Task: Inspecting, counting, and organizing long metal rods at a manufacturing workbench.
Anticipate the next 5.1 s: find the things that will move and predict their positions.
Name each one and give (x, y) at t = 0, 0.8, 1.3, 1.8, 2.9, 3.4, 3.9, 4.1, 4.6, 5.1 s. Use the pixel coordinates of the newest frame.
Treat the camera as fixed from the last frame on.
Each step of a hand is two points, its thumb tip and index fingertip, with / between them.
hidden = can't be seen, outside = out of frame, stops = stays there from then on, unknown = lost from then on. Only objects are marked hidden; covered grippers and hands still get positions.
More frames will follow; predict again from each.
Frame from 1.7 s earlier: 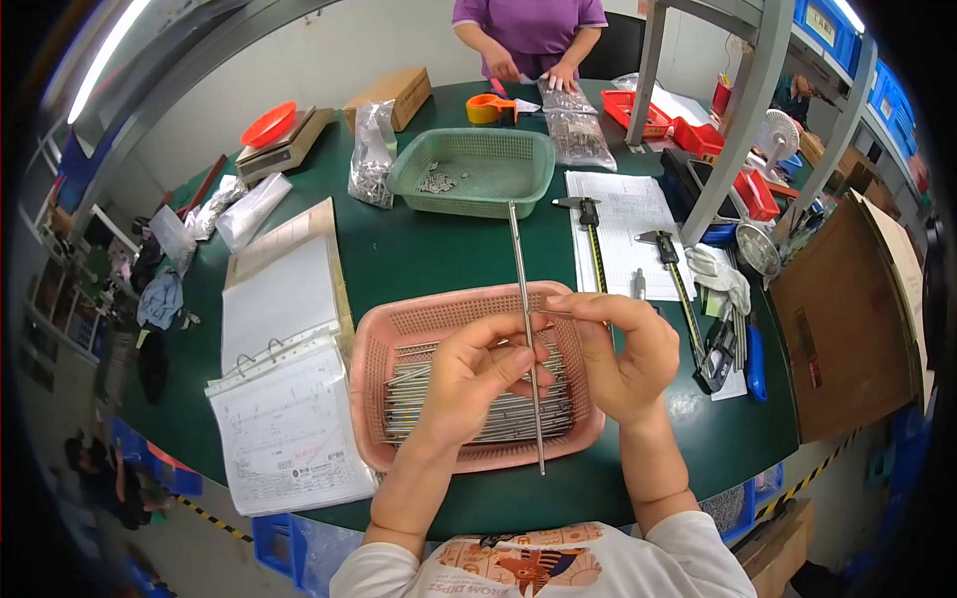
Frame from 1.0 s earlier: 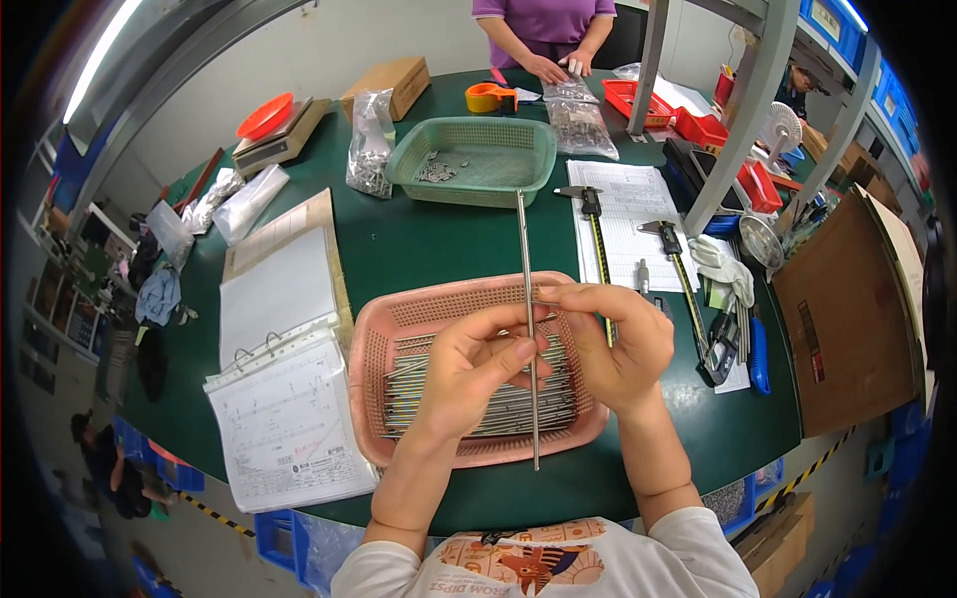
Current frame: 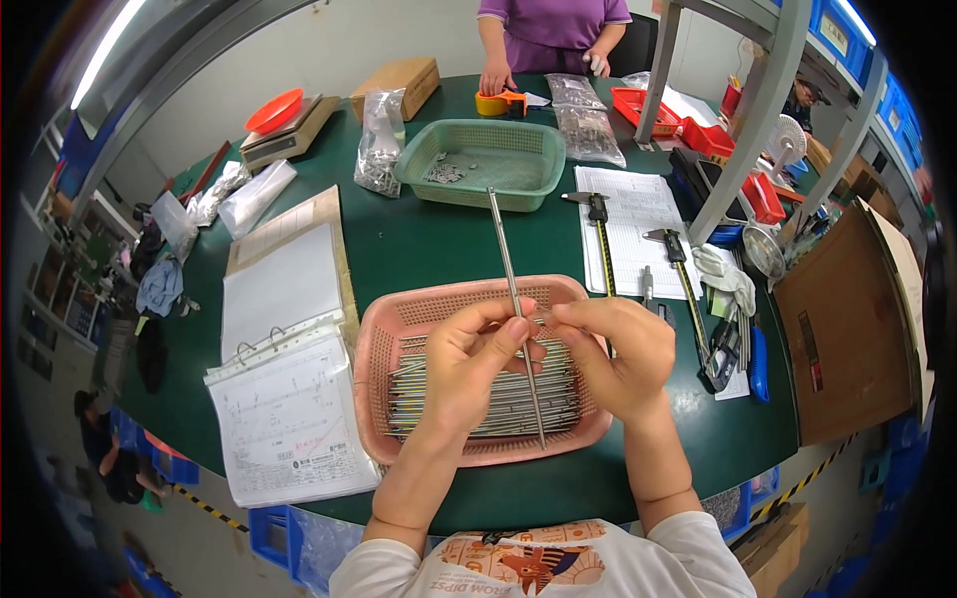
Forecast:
long steel rod: (519, 314) (538, 320) (533, 319) (528, 323) (437, 298) (529, 493) (558, 521) (563, 516) stops
small thin metal gauge pin: (550, 326) (561, 317) (553, 318) (560, 309) hidden (609, 501) (621, 500) (638, 503) (606, 502) (600, 503)
left hand: (519, 321)/(529, 301) (539, 336)/(549, 316) (537, 336)/(543, 314) (527, 332)/(537, 319) (424, 303)/(437, 275) (448, 496)/(483, 500) (472, 536)/(493, 564) stops
right hand: (555, 330)/(567, 318) (572, 317)/(578, 317) (570, 319)/(574, 320) (566, 311)/(567, 311) (537, 379)/(543, 385) (617, 489)/(624, 484) (634, 497)/(635, 496) (646, 498)/(647, 498) (612, 499)/(616, 499) (609, 505)/(611, 504)

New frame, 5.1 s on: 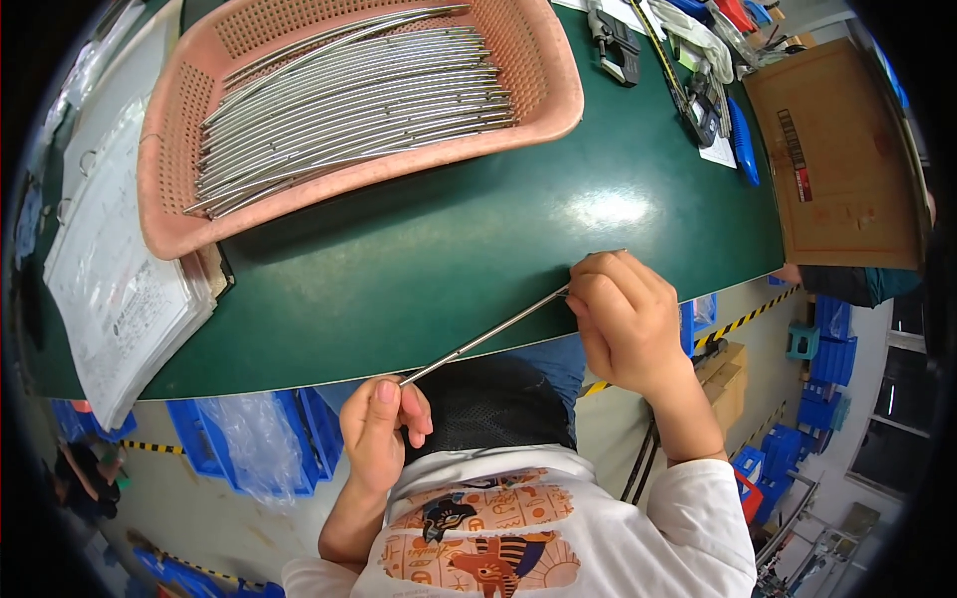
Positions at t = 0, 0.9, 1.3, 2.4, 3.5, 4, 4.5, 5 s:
small thin metal gauge pin: (567, 296) (496, 346) (485, 327) (507, 337) (453, 368) (469, 360) (472, 334) (478, 327)
left hand: (377, 379)/(413, 409) (406, 370)/(443, 404) (410, 366)/(447, 402) (416, 366)/(448, 406) (410, 359)/(457, 401) (423, 371)/(450, 395) (426, 362)/(424, 359) (446, 351)/(443, 350)
right hand: (579, 301)/(587, 297) (509, 348)/(518, 339) (509, 332)/(508, 321) (516, 332)/(525, 326) (459, 365)/(466, 357) (472, 358)/(477, 348) (480, 333)/(484, 326) (488, 319)/(491, 314)

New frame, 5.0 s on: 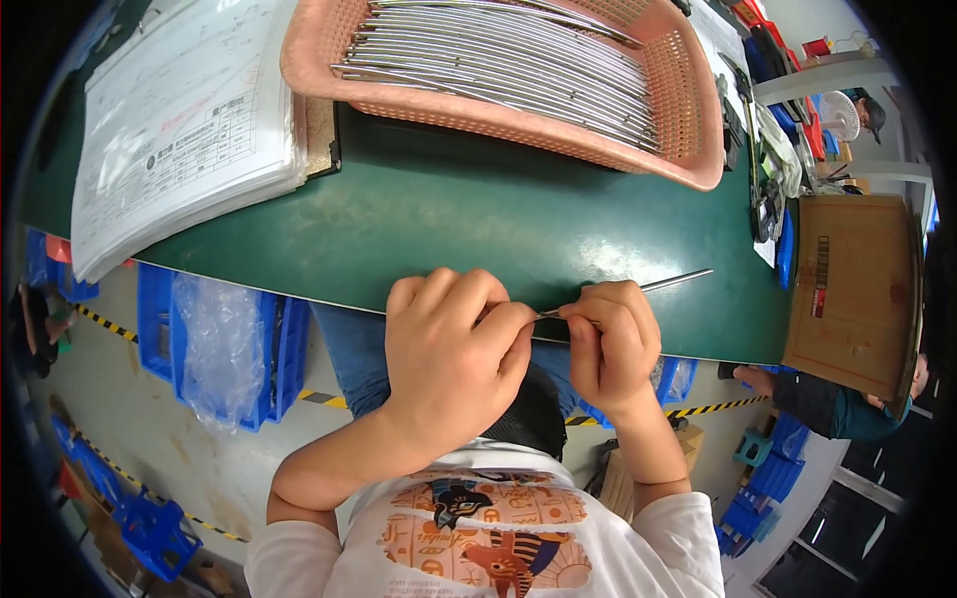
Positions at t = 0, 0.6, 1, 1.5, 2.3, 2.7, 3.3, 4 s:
long steel rod: (589, 303) (596, 288) (594, 288) (601, 289) outside hidden hidden hidden
left hand: (516, 327)/(519, 325) (517, 310)/(525, 301) (520, 308)/(529, 300) (511, 310)/(515, 304) outside (580, 110)/(585, 103) (622, 52)/(639, 50) (328, 288)/(323, 249)
right hand: (564, 311)/(575, 308) (572, 301)/(581, 299) (558, 310)/(573, 299) (595, 310)/(602, 307) (644, 329)/(651, 330) (624, 322)/(636, 321) (635, 290)/(637, 280) (698, 334)/(713, 310)

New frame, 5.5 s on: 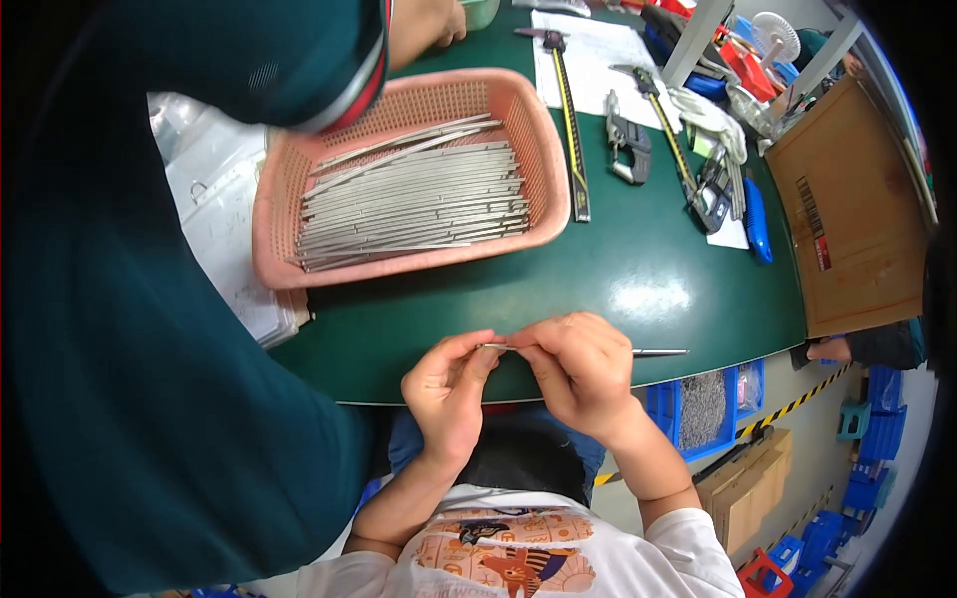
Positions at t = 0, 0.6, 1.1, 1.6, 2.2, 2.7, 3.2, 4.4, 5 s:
long steel rod: (583, 351) (591, 355) (576, 341) (579, 353) (577, 353) (581, 351) (578, 349) (496, 223) (391, 138)
small thin metal gauge pin: (505, 347) (498, 344) (555, 324) (573, 347) (571, 348) (645, 351) (638, 351) (712, 338) (695, 332)
left hand: (489, 348)/(489, 332) (487, 345)/(483, 327) (484, 337)/(481, 321) (486, 347)/(484, 331) (485, 348)/(481, 332) (476, 348)/(470, 330) (473, 345)/(467, 328) (343, 282)/(335, 261) (299, 156)/(294, 153)
right hand: (531, 342)/(528, 340) (520, 346)/(520, 347) (561, 321)/(564, 313) (586, 338)/(585, 337) (582, 337)/(580, 333) (657, 345)/(660, 338) (654, 346)/(652, 346) (734, 330)/(732, 320) (716, 326)/(716, 318)

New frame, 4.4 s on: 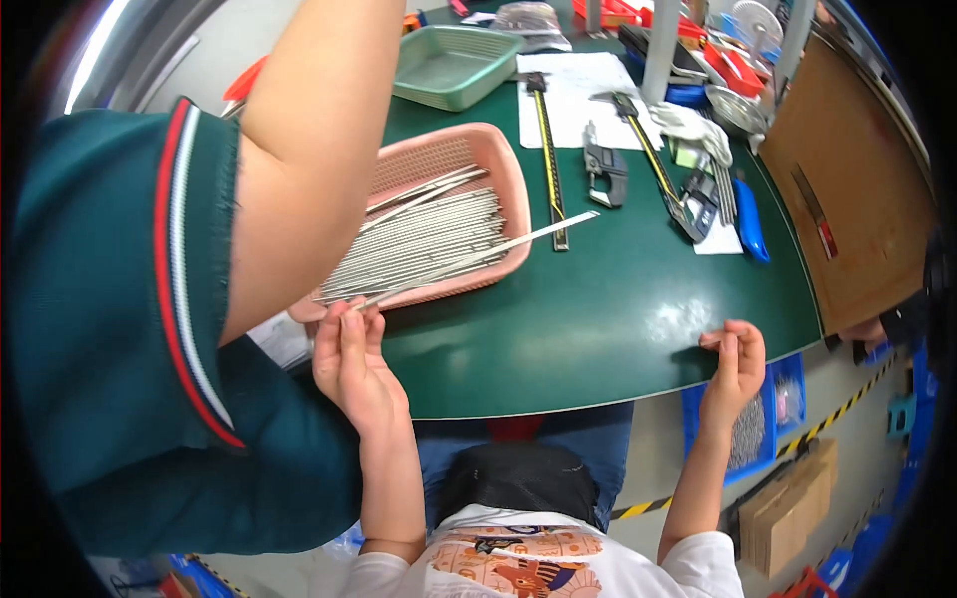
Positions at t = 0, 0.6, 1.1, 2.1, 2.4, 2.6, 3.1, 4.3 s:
long steel rod: (471, 260) (389, 196) hidden hidden hidden hidden hidden hidden
long steel rod: hidden hidden hidden hidden hidden hidden (468, 326) (563, 350)
left hand: (345, 318)/(339, 301) (313, 217)/(310, 214) (408, 254)/(404, 242) (470, 217)/(477, 202) (429, 180)/(430, 171) (319, 149)/(311, 134) (374, 320)/(369, 305) (479, 375)/(475, 372)
right hand: (729, 334)/(728, 323) (711, 332)/(710, 324) (685, 330)/(678, 322) (682, 323)/(678, 320) (683, 325)/(679, 321) (689, 326)/(685, 322) (670, 329)/(674, 321) (679, 333)/(679, 333)

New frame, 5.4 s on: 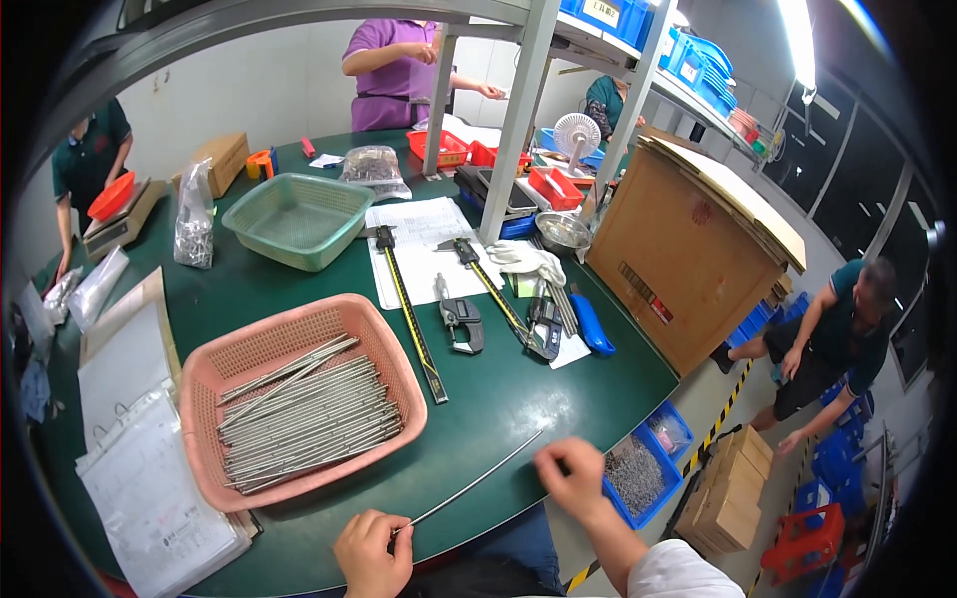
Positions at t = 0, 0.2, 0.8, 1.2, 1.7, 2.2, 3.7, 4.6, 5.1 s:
small thin metal gauge pin: hidden hidden hidden hidden (497, 501) (450, 521) hidden (513, 450) (511, 451)
right hand: (533, 459)/(538, 459) (445, 521)/(449, 517) (411, 519)/(411, 517) (416, 529)/(436, 527) (501, 502)/(526, 509) (458, 519)/(475, 521) (470, 487)/(490, 495) (517, 441)/(530, 459) (515, 441)/(531, 456)

